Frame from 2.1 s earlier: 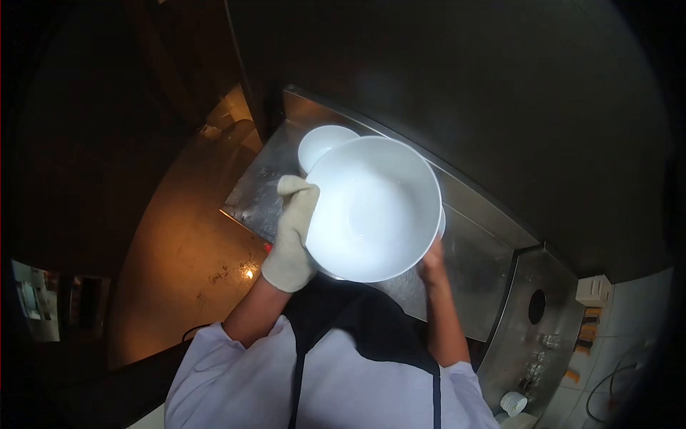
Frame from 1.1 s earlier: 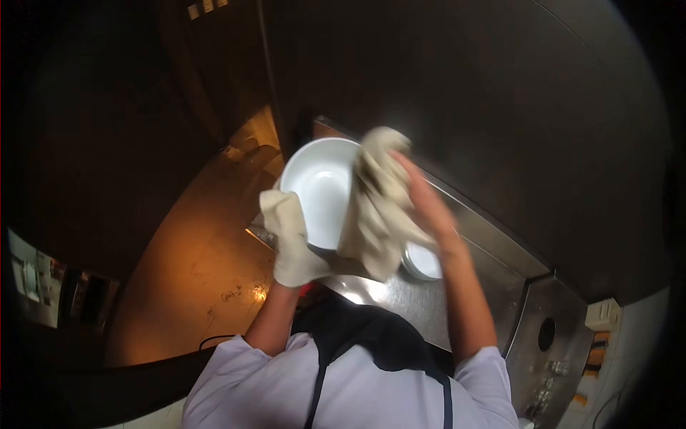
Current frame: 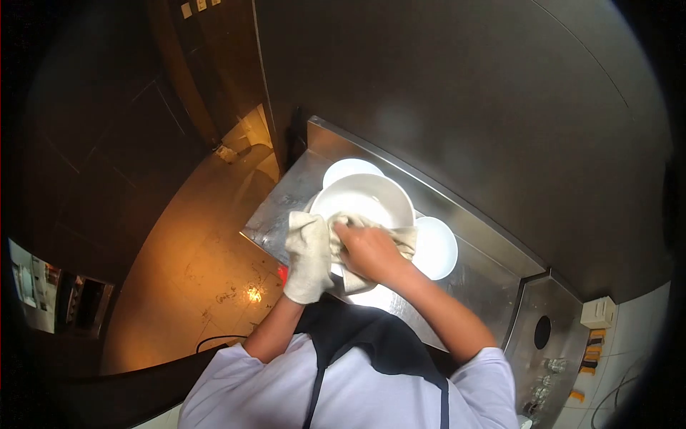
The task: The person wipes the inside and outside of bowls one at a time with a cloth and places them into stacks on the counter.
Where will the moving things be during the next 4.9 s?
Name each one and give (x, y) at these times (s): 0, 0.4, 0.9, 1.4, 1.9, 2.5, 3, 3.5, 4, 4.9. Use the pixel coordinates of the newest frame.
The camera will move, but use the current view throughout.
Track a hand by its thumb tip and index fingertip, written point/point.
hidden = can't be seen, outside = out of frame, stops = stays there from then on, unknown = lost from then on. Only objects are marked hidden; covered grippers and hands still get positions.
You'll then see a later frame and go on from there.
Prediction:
white bowl: (364, 209) (360, 210) (349, 216) (381, 281) (345, 249) (344, 176) (356, 181) stops
white bowl: (433, 248) (433, 248) (433, 248) (433, 248) (433, 248) (433, 248) (433, 248) (432, 247) (434, 250) (520, 271)
beige cloth: (327, 249) (322, 254) (363, 266) (373, 234) (391, 246) (338, 251) (348, 249) (348, 247) (356, 255) (389, 313)
left hand: (340, 244)/(329, 226) (347, 265)/(329, 218) (337, 248)/(339, 242) (377, 235)/(383, 223) (341, 233)/(340, 219) (325, 209)/(319, 195) (328, 191)/(326, 183) (334, 195)/(328, 187) (321, 202)/(326, 225) (392, 284)/(379, 282)
right hand: (351, 240)/(350, 230) (347, 248)/(348, 242) (371, 279)/(372, 257) (392, 212)/(373, 208) (372, 254)/(370, 233) (375, 276)/(374, 266) (419, 278)/(422, 268) (419, 279)/(418, 277) (423, 286)/(421, 279) (523, 293)/(526, 283)

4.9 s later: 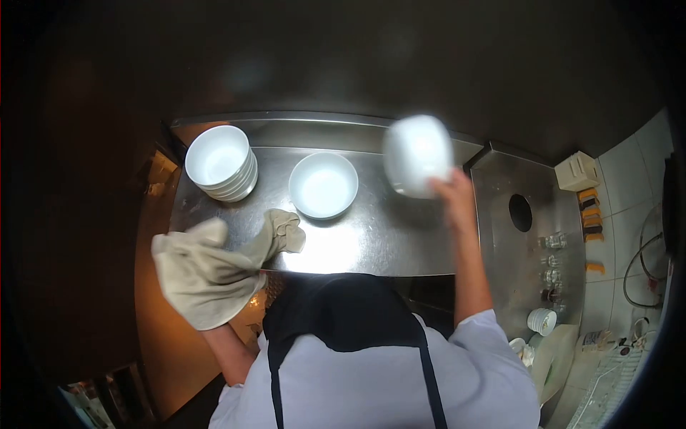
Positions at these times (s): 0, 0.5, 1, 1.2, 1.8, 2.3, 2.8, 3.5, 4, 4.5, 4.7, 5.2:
white bowl: (418, 156) (578, 193) (280, 217) (205, 268) (122, 236) (56, 213) (165, 191) (192, 203) (206, 197) (178, 195) (202, 177) (208, 222)
beige cloth: (220, 268) (248, 249) (228, 254) (215, 289) (151, 298) (147, 265) (185, 224) (195, 247) (196, 233) (233, 216) (218, 239) (214, 216)
left hand: (201, 238)/(194, 241) (226, 223)/(224, 209) (249, 245)/(247, 229) (203, 252)/(213, 239) (121, 244)/(136, 217) (53, 250)/(56, 228) (182, 222)/(177, 208) (203, 218)/(194, 204) (207, 221)/(196, 206) (184, 214)/(173, 201) (204, 213)/(189, 195) (199, 205)/(198, 193)
right hand: (433, 180)/(434, 167) (585, 236)/(588, 221) (344, 247)/(321, 232) (298, 267)/(265, 260) (223, 228)/(217, 206) (274, 261)/(278, 256) (193, 211)/(193, 206) (213, 178)/(214, 175) (193, 203)/(193, 193) (248, 184)/(253, 165) (214, 242)/(211, 200) (216, 184)/(207, 185)

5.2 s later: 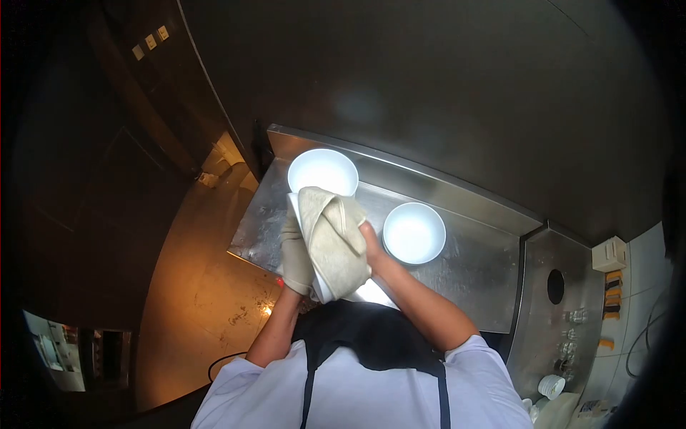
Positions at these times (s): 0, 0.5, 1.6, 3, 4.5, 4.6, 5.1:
white bowl: (325, 247) (315, 176) (327, 170) stops
white bowl: (414, 233) (414, 233) (414, 233) (525, 238) (373, 237) (347, 213) (283, 204)
beige cloth: (328, 241) (325, 243) (317, 243) (343, 277) (298, 284) (282, 279) (319, 271)
left hand: (312, 226)/(310, 213) (288, 188)/(288, 186) (332, 228)/(331, 211) (353, 248)/(355, 250) (309, 217)/(346, 204) (273, 197)/(321, 179) (239, 214)/(256, 200)
right hand: (344, 213)/(327, 210) (377, 238)/(357, 233) (329, 216)/(323, 211) (534, 257)/(535, 248) (377, 292)/(370, 252) (375, 298)/(366, 268) (441, 272)/(423, 251)

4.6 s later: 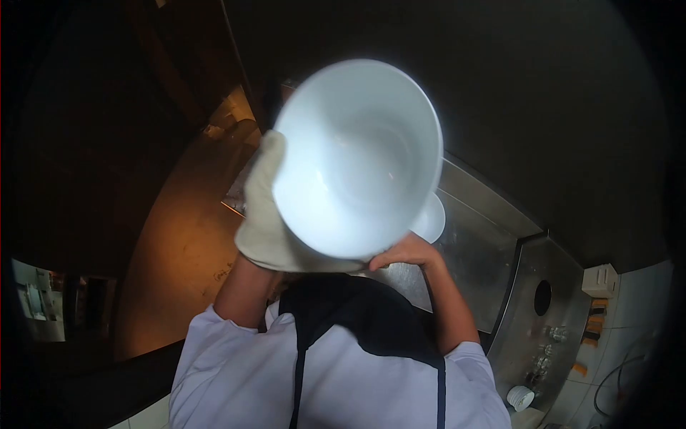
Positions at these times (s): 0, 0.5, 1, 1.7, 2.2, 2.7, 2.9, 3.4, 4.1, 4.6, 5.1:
white bowl: (358, 159) (287, 149) (338, 192) (351, 185) (339, 184) (312, 163) (319, 171) (323, 230) (302, 212) (303, 125) (329, 128)
beige cloth: (273, 231) (314, 228) (293, 235) (302, 230) (295, 235) (339, 237) (372, 233) (361, 164) (318, 174) (282, 190) (311, 186)
left hand: (279, 133)/(333, 124) (238, 156)/(259, 145) (303, 198)/(317, 188) (313, 210)/(320, 195) (326, 220)/(303, 192) (299, 185)/(312, 180) (318, 185)/(335, 180) (324, 202)/(332, 194) (317, 199)/(319, 190) (286, 147)/(283, 140) (288, 139)/(287, 135)
right hand: (368, 268)/(363, 236) (443, 251)/(427, 226) (365, 186)/(367, 180) (354, 214)/(352, 206) (338, 228)/(356, 221) (374, 248)/(372, 222) (356, 276)/(344, 252) (376, 166)/(343, 155) (327, 213)/(303, 183) (326, 222)/(317, 219) (409, 244)/(411, 239)

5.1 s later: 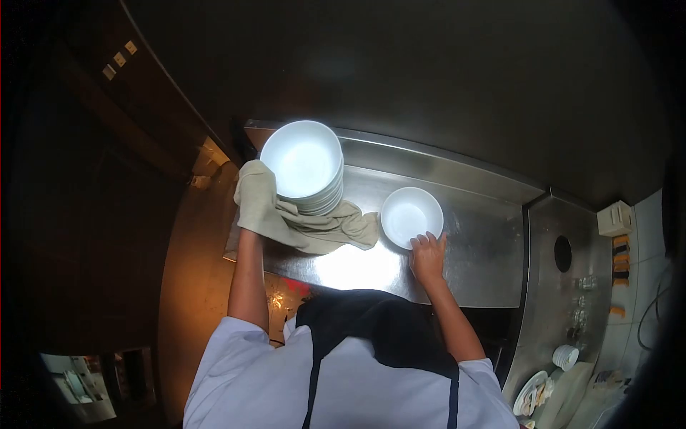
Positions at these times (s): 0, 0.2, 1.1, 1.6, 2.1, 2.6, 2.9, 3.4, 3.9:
white bowl: (412, 218) (413, 216) (617, 240) (474, 245) (423, 241) (210, 187) (319, 209) (300, 240) (313, 239)
beige cloth: (300, 223) (303, 223) (297, 241) (370, 265) (322, 276) (268, 276) (289, 247) (299, 281) (304, 282)
left hand: (264, 184)/(262, 180) (263, 181)/(263, 178) (298, 203)/(303, 204) (392, 225)/(401, 219) (342, 207)/(381, 190) (156, 214)/(168, 187) (254, 237)/(251, 210) (308, 253)/(289, 226) (298, 243)/(308, 224)
right hand: (412, 250)/(413, 244) (411, 251)/(413, 249) (615, 271)/(613, 252) (465, 293)/(461, 287) (410, 260)/(407, 224) (424, 305)/(414, 277) (301, 232)/(295, 212) (316, 246)/(317, 238) (328, 244)/(324, 236)

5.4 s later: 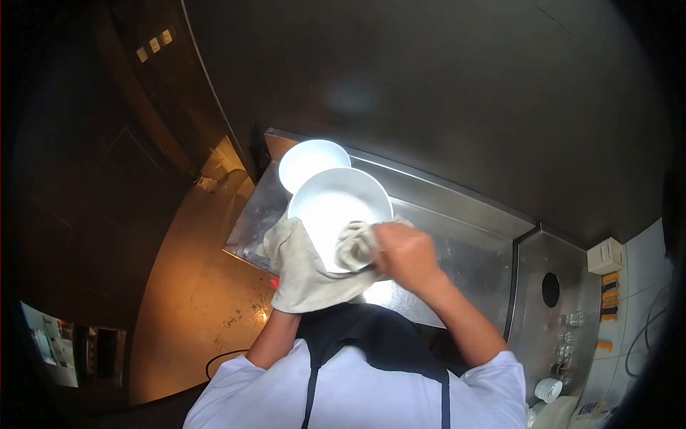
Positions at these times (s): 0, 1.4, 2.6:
white bowl: (340, 218) (331, 288) (314, 166)
beige cloth: (316, 273) (369, 302) (290, 227)
left hand: (320, 230)/(321, 208) (342, 278)/(342, 260) (278, 182)/(280, 179)
right hand: (377, 241)/(381, 232) (380, 299)/(357, 296) (347, 233)/(332, 235)

